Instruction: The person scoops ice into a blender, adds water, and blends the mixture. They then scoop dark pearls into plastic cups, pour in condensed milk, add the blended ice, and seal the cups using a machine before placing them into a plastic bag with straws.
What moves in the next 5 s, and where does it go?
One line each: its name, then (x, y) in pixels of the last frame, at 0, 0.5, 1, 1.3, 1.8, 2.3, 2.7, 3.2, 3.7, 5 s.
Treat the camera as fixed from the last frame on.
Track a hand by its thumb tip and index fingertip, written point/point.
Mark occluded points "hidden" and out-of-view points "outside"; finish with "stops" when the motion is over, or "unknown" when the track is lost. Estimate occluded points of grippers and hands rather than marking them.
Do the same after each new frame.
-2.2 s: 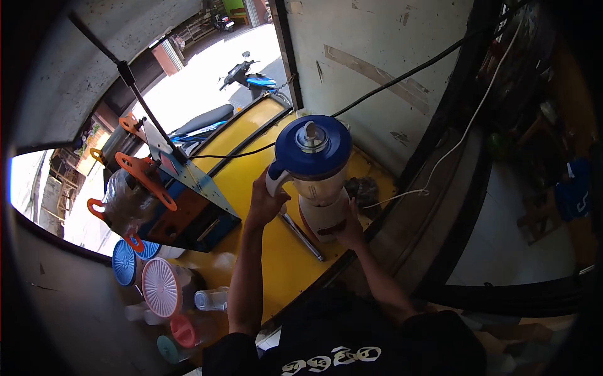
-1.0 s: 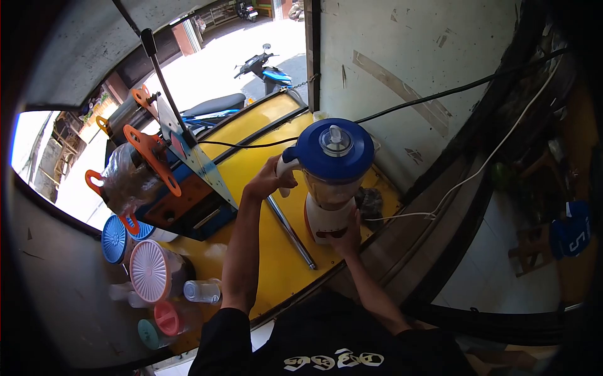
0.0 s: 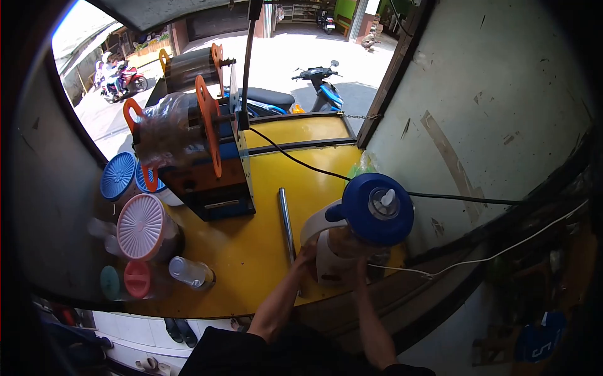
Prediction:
clear plastic cup: (188, 273) (188, 273) (188, 273) (188, 273) (175, 264) (149, 254) (166, 260) (252, 283) (234, 279) (234, 279)
clear plastic cup: hidden hidden hidden hidden hidden (178, 274) (178, 274) (178, 274) (170, 262) (139, 285)
condensed milk can: (197, 275) (197, 275) (197, 275) (197, 275) (197, 275) (197, 275) (197, 275) (197, 275) (197, 275) (192, 259)
white blender stirring stick: (388, 197) (388, 197) (396, 189) (388, 189) (396, 186) (397, 184) (396, 186) stops
left hand: (317, 230)/(323, 227) (313, 262)/(309, 251) (199, 312)/(205, 307) (190, 289)/(168, 268) (182, 271)/(168, 250) (155, 257)/(144, 238) (147, 251)/(165, 239) (179, 286)/(161, 268) (176, 266)/(161, 252) (125, 293)/(125, 282)
right hand: (335, 265)/(356, 245) (418, 237)/(423, 221) (396, 181)/(406, 186) (389, 178)/(400, 178) (397, 178)/(406, 174) (396, 178)/(406, 180) (313, 220)/(330, 182) (263, 275)/(263, 270) (249, 280)/(250, 273) (191, 273)/(202, 258)

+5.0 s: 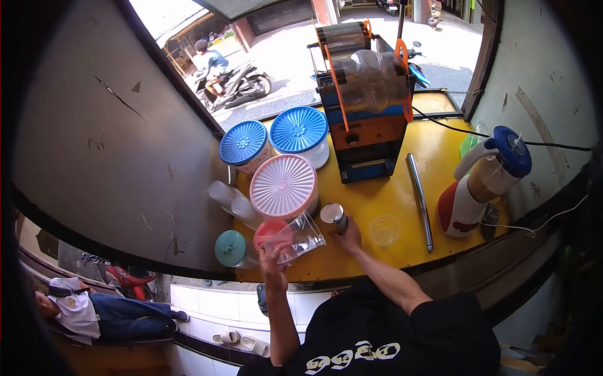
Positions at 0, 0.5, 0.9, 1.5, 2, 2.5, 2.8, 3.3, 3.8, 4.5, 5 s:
clear plastic cup: (294, 239) (311, 257) (373, 220) (433, 168) (438, 172) stops
clear plastic cup: hidden hidden (238, 210) (239, 206) (222, 196) (204, 215) (198, 227) (220, 277) (229, 286) (261, 285) (266, 281)
pale pink ribbed round lid: (283, 185) (283, 185) (283, 185) (283, 185) (283, 185) (283, 185) (283, 185) (283, 185) (283, 185) (281, 185) (281, 128)
left hand: (275, 248)/(271, 238) (293, 267)/(299, 263) (262, 230)/(254, 222) (243, 203)/(228, 196) (217, 193)/(201, 188) (185, 220)/(180, 219) (181, 236)/(179, 234) (210, 298)/(218, 279) (230, 308)/(239, 279) (276, 308)/(277, 268) (277, 296)/(290, 267)
right hand: (331, 233)/(344, 217) (328, 262)/(328, 239) (393, 226)/(391, 226) (443, 181)/(440, 180) (434, 189)/(431, 193) (276, 227)/(270, 212) (228, 205)/(223, 177) (224, 212)/(220, 186) (247, 213)/(244, 197) (290, 213)/(291, 208) (281, 147)/(274, 145)

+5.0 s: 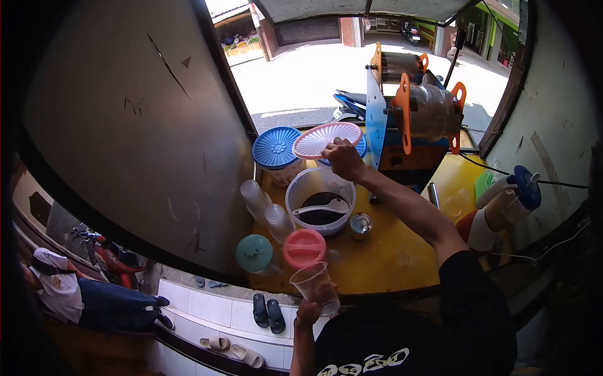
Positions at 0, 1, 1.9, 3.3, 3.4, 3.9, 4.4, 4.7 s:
clear plastic cup: (404, 258) (404, 258) (404, 258) (404, 258) (404, 258) (398, 260) (395, 288) (345, 289)
clear plastic cup: (316, 289) (296, 282) (294, 283) (360, 264) stops
pale pink ribbed round lid: (327, 140) (330, 155) stops
white plastic scoop: (326, 207) (323, 198) (317, 212) (396, 195) (393, 200) (353, 198) (312, 209) (317, 210)
left hand: (313, 306)/(324, 278) (294, 298)/(300, 271) (292, 298)/(297, 271) (371, 273)/(354, 256) (372, 274)/(350, 258) (415, 263)/(400, 242) (404, 301)/(395, 276) (348, 305)/(346, 275)
right hand: (332, 158)/(326, 155) (338, 206)/(334, 201) (337, 206)/(334, 209) (415, 211)/(409, 211) (413, 217)/(407, 215) (374, 210)/(372, 207) (326, 214)/(327, 212) (336, 207)/(333, 208)

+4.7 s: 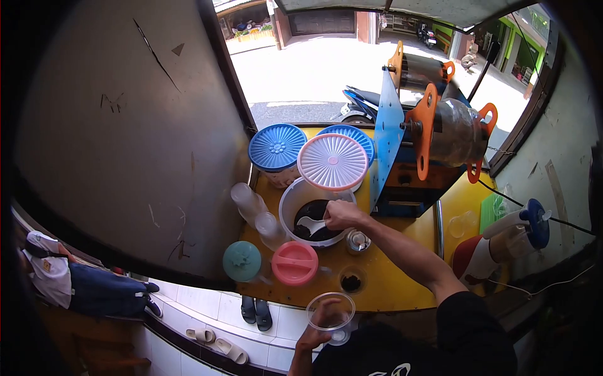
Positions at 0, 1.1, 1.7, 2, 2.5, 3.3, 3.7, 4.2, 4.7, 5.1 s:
clear plastic cup: (333, 316) (284, 222) (337, 314) (390, 297) (390, 289) stops
clear plastic cup: (351, 280) (351, 280) (351, 280) (351, 280) (351, 280) (342, 272) (347, 290) (355, 287) (363, 281) (363, 281)
condensed milk can: (358, 242) (358, 242) (358, 242) (358, 242) (358, 242) (358, 242) (358, 242) (357, 242) (424, 253) (468, 256)
white plastic scoop: (312, 226) (323, 201) (311, 215) (317, 201) (320, 205) (355, 258) (330, 214) (318, 222) stops
left hand: (334, 336)/(336, 300) (287, 244)/(281, 208) (339, 335)/(336, 300) (396, 310)/(394, 287) (360, 320)/(345, 305) (351, 286)/(335, 262) (355, 302)/(343, 276) (359, 299)/(348, 275) (356, 294)/(340, 273) (396, 307)/(385, 279)
right hand: (333, 223)/(330, 221) (350, 216)/(350, 209) (333, 217)/(331, 214) (344, 214)/(343, 212) (349, 217)/(347, 215) (392, 276)/(388, 269) (368, 222)/(363, 212) (361, 255)/(353, 228) (419, 266)/(423, 239) (457, 267)/(453, 256)

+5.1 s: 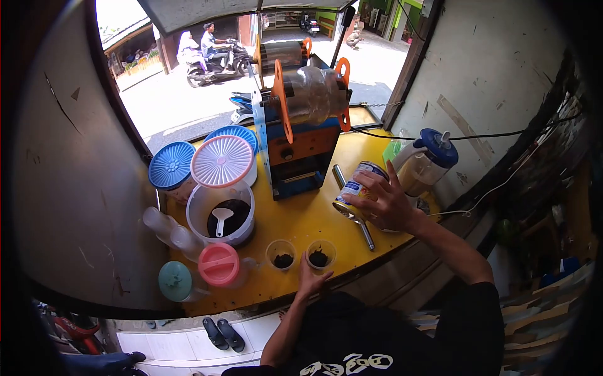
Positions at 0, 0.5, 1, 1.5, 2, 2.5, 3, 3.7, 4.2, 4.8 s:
clear plastic cup: (320, 256) (345, 233) (369, 220) (383, 222) (386, 229) (360, 241) (365, 274) (374, 246) (363, 251) (344, 240)
condensed milk can: (360, 191) (379, 176) (396, 159) (410, 154) (433, 165) (421, 191) (393, 210) (408, 190) (390, 203) (353, 208)
left hand: (332, 272)/(309, 251) (355, 246)/(334, 222) (380, 242)/(357, 197) (389, 236)/(376, 186) (382, 255)/(366, 202) (369, 260)/(357, 205) (339, 267)/(373, 230) (367, 270)/(360, 225) (362, 265)/(351, 217) (352, 238)/(331, 217)
right hand: (359, 207)/(346, 197) (376, 196)/(361, 196) (388, 178)/(373, 186) (389, 178)/(380, 188) (404, 191)/(404, 213) (393, 204)/(394, 242) (386, 215)/(374, 236) (397, 210)/(385, 217) (381, 221)/(368, 235) (354, 220)/(350, 193)

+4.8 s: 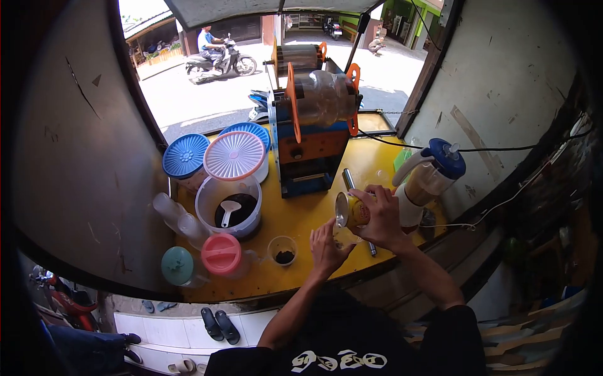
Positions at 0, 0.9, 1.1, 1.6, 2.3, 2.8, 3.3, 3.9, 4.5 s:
clear plastic cup: (341, 240) (304, 257) stops
clear plastic cup: (283, 252) (280, 252) (285, 246) (286, 232) (297, 251) (297, 235) (286, 240) (283, 261) (286, 261)
condensed milk can: (353, 210) (285, 210) (288, 205) (300, 196) (304, 204) (314, 187) (303, 202) (284, 209) (279, 215)
left hand: (352, 241)/(334, 218) (297, 258)/(269, 244) (303, 255)/(279, 235) (312, 241)/(289, 209) (308, 270)/(305, 226) (313, 244)/(289, 213) (305, 256)/(289, 224) (298, 268)/(279, 251) (245, 211)/(237, 196)
right hand: (355, 222)/(351, 195) (292, 221)/(271, 211) (296, 215)/(273, 209) (311, 215)/(286, 202) (309, 220)/(288, 214) (320, 209)/(300, 190) (314, 225)/(290, 199) (274, 213)/(285, 195) (294, 225)/(298, 205)

